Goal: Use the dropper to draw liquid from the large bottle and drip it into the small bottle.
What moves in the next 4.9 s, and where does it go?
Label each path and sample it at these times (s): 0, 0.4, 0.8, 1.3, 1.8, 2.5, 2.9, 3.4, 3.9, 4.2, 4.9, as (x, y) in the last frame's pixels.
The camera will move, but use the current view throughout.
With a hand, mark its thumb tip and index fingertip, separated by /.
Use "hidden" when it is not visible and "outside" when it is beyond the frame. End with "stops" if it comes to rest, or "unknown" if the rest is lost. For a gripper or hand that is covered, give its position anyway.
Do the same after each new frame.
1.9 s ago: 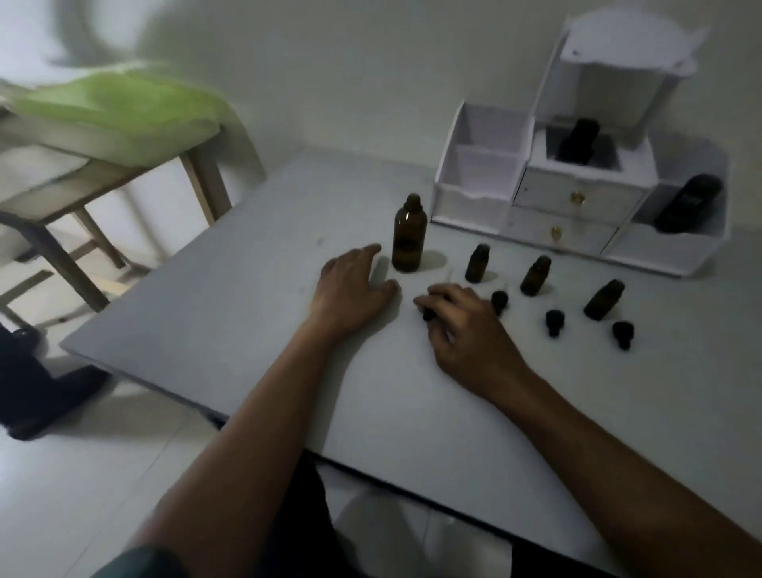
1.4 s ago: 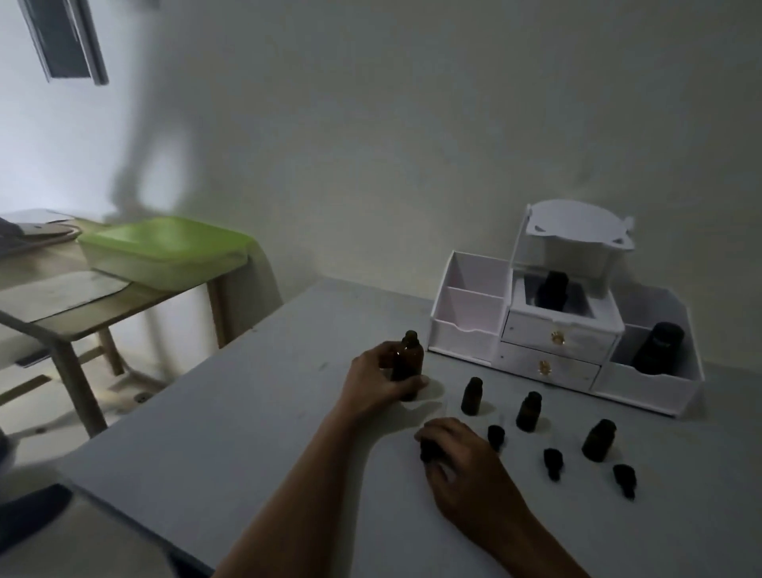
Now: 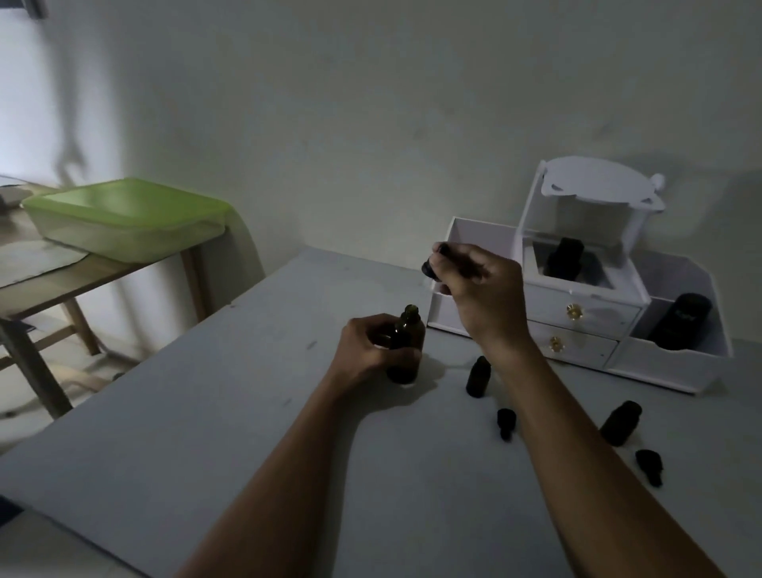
large glass dropper with black cap: (432, 269) (411, 314) (410, 315) (410, 312) (498, 205) (540, 286) (528, 295) (520, 301) (518, 303) (518, 300) (537, 230)
left hand: (416, 351)/(416, 335) (413, 351)/(416, 338) (413, 351)/(413, 335) (416, 353)/(416, 337) (424, 338)/(410, 303) (495, 379)/(469, 340) (489, 385)/(477, 353) (489, 385)/(480, 357) (488, 384)/(479, 356) (488, 384)/(480, 358) (408, 317)/(400, 289)
right hand: (436, 255)/(435, 245) (410, 297)/(409, 295) (411, 295)/(409, 298) (410, 292)/(409, 290) (507, 179)/(508, 175) (543, 265)/(542, 260) (528, 275)/(526, 273) (520, 283)/(518, 282) (517, 284)/(516, 285) (518, 281)/(517, 280) (549, 206)/(551, 201)

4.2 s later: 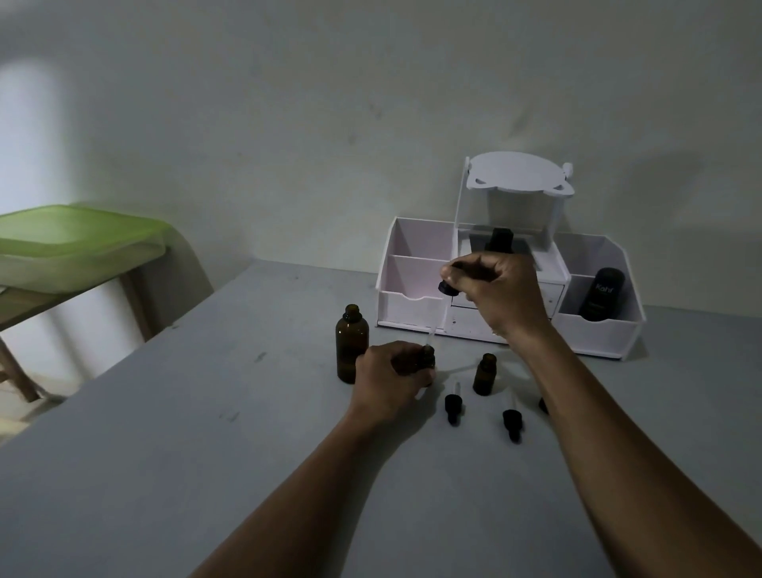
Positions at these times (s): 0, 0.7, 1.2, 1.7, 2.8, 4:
large glass dropper with black cap: (449, 287) (452, 219) (404, 246) (362, 275) (352, 299) (451, 278)
left hand: (433, 371)/(425, 348) (347, 314)/(336, 289) (352, 357)/(351, 324) (349, 355)/(352, 324) (348, 357)/(352, 327) (434, 372)/(419, 339)
right hand: (447, 269)/(446, 268) (459, 195)/(461, 191) (407, 227)/(408, 223) (360, 260)/(356, 251) (346, 282)/(347, 279) (446, 260)/(444, 258)

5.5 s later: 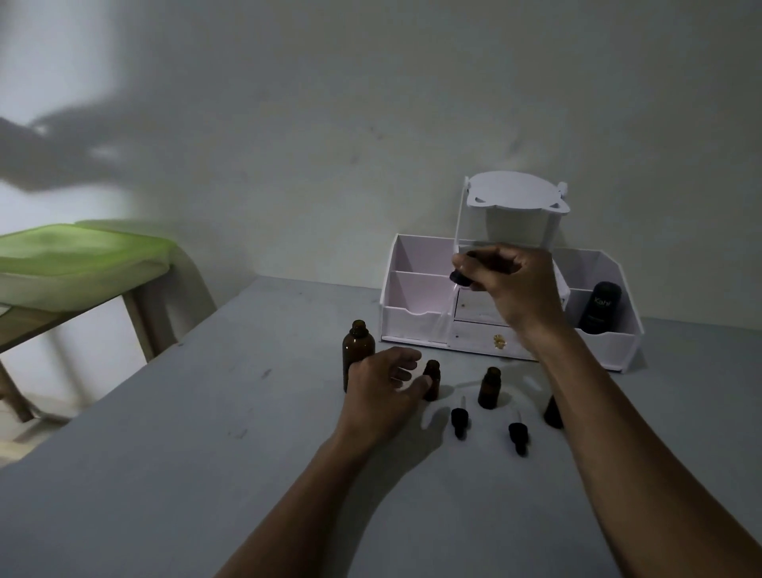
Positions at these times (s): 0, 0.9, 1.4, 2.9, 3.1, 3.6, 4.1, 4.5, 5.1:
large glass dropper with black cap: (461, 277) (382, 274) (357, 323) (381, 241) (421, 225) (461, 292) (449, 306) (450, 308) (448, 289)
left hand: (427, 375)/(417, 351) (357, 375)/(356, 339) (352, 377)/(354, 343) (346, 344)/(332, 315) (356, 338)/(350, 313) (447, 385)/(420, 345) (433, 384)/(424, 359) (431, 387)/(424, 361) (436, 385)/(421, 353)
right hand: (459, 258)/(460, 256) (380, 257)/(379, 254) (350, 309)/(351, 304) (375, 222)/(376, 219) (419, 202)/(420, 199) (455, 276)/(455, 273) (444, 289)/(445, 289) (446, 291)/(449, 296) (444, 273)/(445, 271)

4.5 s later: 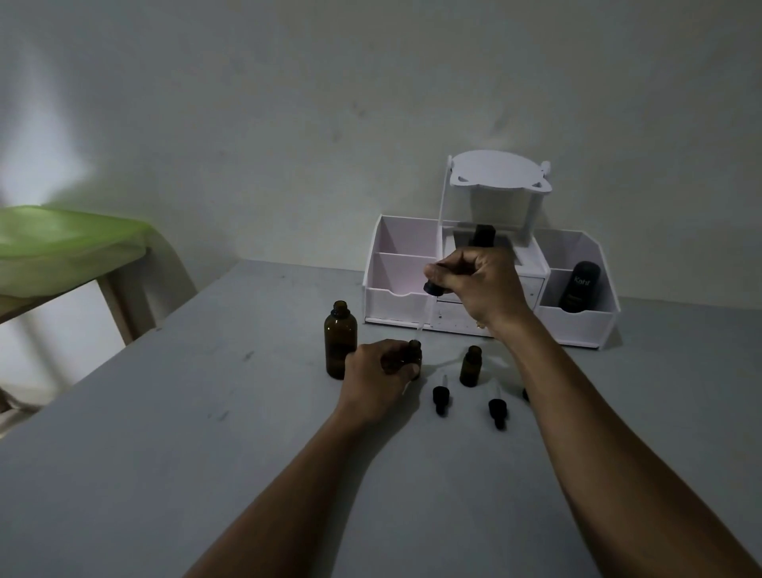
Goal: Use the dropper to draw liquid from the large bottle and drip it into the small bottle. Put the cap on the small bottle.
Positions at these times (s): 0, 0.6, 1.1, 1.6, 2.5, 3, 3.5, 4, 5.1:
large glass dropper with black cap: (433, 287) (430, 268) (384, 240) (341, 281) (342, 305) stops
small black dropper cap: (441, 397) (441, 397) (441, 397) (441, 397) (442, 397) (435, 309) (424, 316) (414, 339) (415, 341)
left hand: (414, 366)/(408, 341) (419, 364)/(404, 333) (340, 335)/(328, 302) (339, 344)/(336, 314) (408, 360)/(396, 319) (417, 372)/(398, 340) (420, 370)/(409, 347) (419, 373)/(413, 352) (418, 368)/(415, 348)
right hand: (429, 271)/(432, 276) (426, 251)/(427, 249) (387, 223)/(389, 216) (336, 268)/(338, 255) (440, 406)/(418, 380) (430, 316)/(429, 300) (424, 312)/(424, 301) (406, 340)/(410, 327) (408, 338)/(411, 318)

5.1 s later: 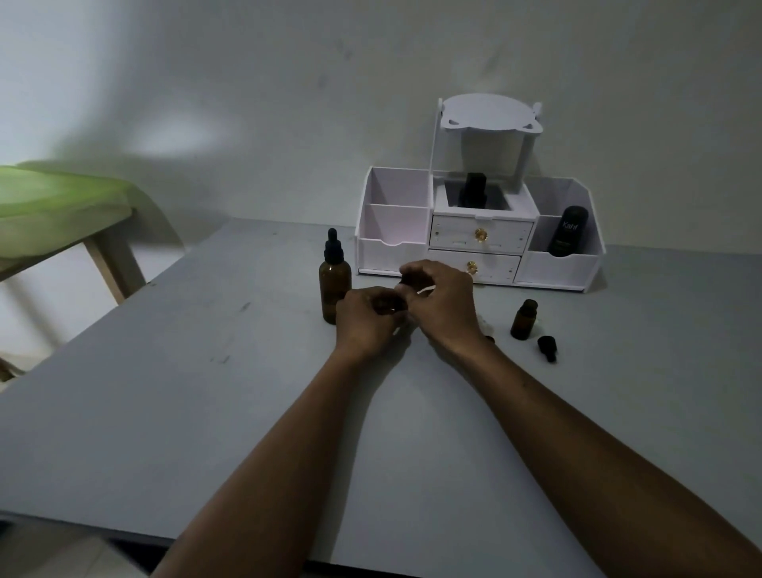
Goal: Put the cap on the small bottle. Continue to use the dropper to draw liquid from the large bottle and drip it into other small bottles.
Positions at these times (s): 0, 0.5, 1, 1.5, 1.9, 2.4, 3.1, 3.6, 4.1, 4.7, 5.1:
large glass dropper with black cap: (333, 250) (333, 250) (333, 250) (333, 250) (331, 249) (330, 251) (330, 252) (365, 163) (489, 207) (493, 225) (486, 231)
left hand: (410, 311)/(407, 293) (406, 310)/(404, 295) (408, 312)/(403, 292) (347, 312)/(338, 321) (341, 299)/(313, 262) (337, 302)/(325, 267) (336, 303)/(325, 271) (337, 275)/(304, 249) (473, 303)/(454, 273) (476, 310)/(452, 285) (472, 311)/(469, 296)
right hand: (400, 283)/(402, 265) (396, 282)/(405, 259) (402, 284)/(405, 266) (396, 235)/(402, 220) (320, 237)/(331, 228) (326, 235)/(330, 230) (326, 233)/(331, 230) (366, 139)/(366, 142) (487, 185)/(485, 184) (488, 207)/(487, 205) (480, 213)/(480, 214)

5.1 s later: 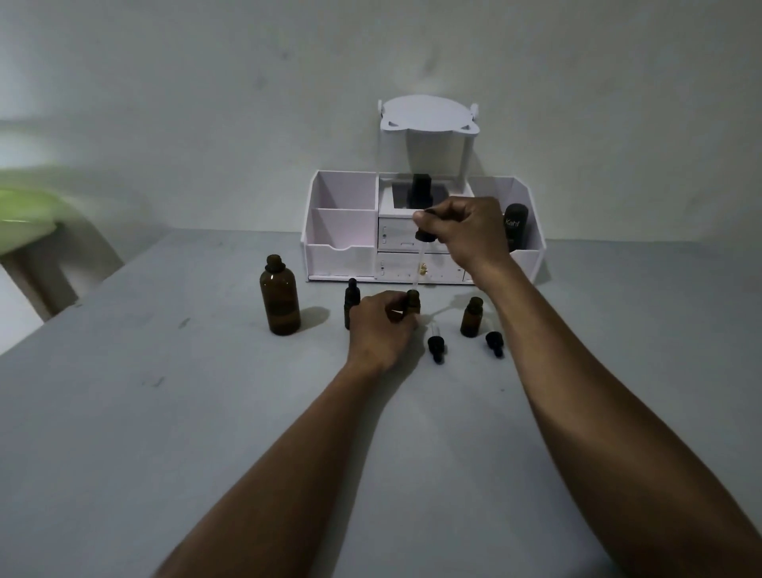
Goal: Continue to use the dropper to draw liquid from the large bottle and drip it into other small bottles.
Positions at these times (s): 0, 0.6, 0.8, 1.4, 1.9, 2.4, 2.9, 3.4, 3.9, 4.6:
large glass dropper with black cap: (426, 232) (421, 231) (425, 210) (325, 172) (281, 203) (268, 257) (270, 263) (268, 264) (266, 214) (433, 195)
left hand: (420, 313)/(416, 298) (419, 314)/(410, 293) (417, 318)/(398, 284) (255, 278)/(249, 267) (284, 311)/(269, 278) (284, 308)/(268, 277) (282, 310)/(268, 278) (280, 313)/(266, 280) (280, 314)/(266, 278) (416, 304)/(397, 274)
right hand: (420, 214)/(421, 216) (414, 215)/(416, 212) (421, 191)/(422, 184) (326, 154)/(330, 147) (279, 185)/(282, 180) (259, 240)/(263, 236) (262, 244)/(267, 246) (262, 244)/(265, 247) (261, 195)/(264, 196) (427, 177)/(429, 173)

